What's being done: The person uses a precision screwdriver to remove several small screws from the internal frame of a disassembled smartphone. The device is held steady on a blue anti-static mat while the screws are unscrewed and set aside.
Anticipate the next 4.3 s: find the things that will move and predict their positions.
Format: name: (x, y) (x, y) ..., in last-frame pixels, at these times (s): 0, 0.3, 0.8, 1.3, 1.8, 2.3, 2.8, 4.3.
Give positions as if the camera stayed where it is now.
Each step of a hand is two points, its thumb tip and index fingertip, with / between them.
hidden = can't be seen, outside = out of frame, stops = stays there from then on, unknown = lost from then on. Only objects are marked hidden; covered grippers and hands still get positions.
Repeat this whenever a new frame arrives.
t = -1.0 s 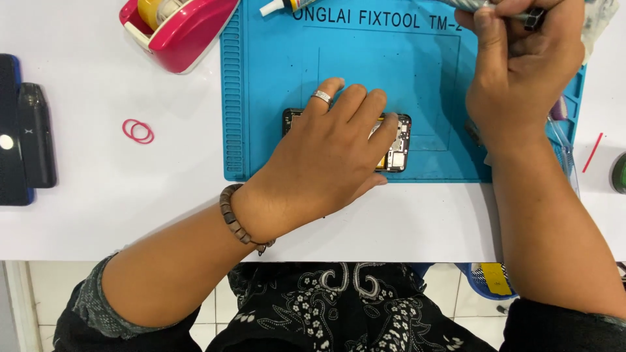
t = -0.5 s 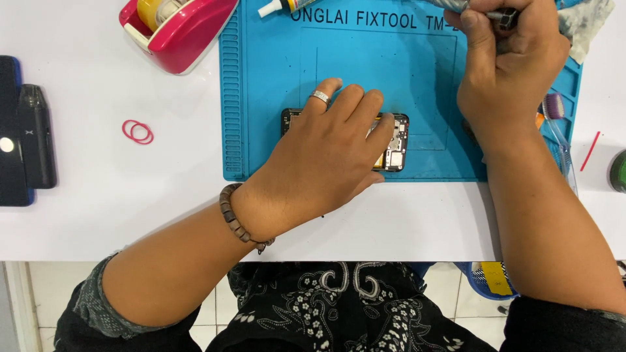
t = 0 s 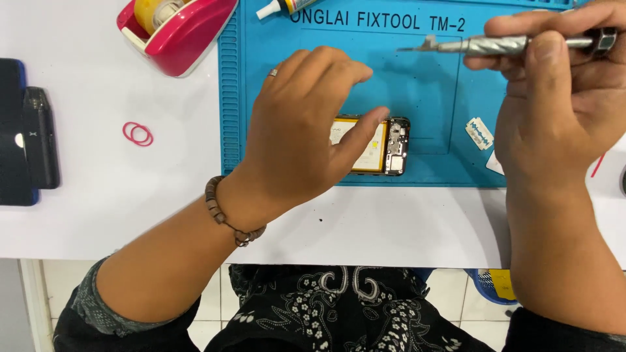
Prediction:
silver precision screwdriver: (509, 45) (500, 79) (491, 90) (494, 98) (503, 109) (464, 152) (452, 157) (436, 164)
left hand: (381, 108)/(366, 85) (387, 108)/(376, 95) (377, 100)/(377, 109) (382, 106)/(381, 113) (404, 151)/(400, 88) (371, 189)/(389, 124) (372, 185)/(384, 127) (373, 185)/(386, 126)
right hand: (553, 35)/(561, 29) (541, 67)/(556, 58) (531, 70)/(544, 66) (466, 99)/(543, 73) (476, 107)/(542, 78) (435, 146)/(451, 145) (423, 153)/(449, 137) (431, 157)/(444, 157)

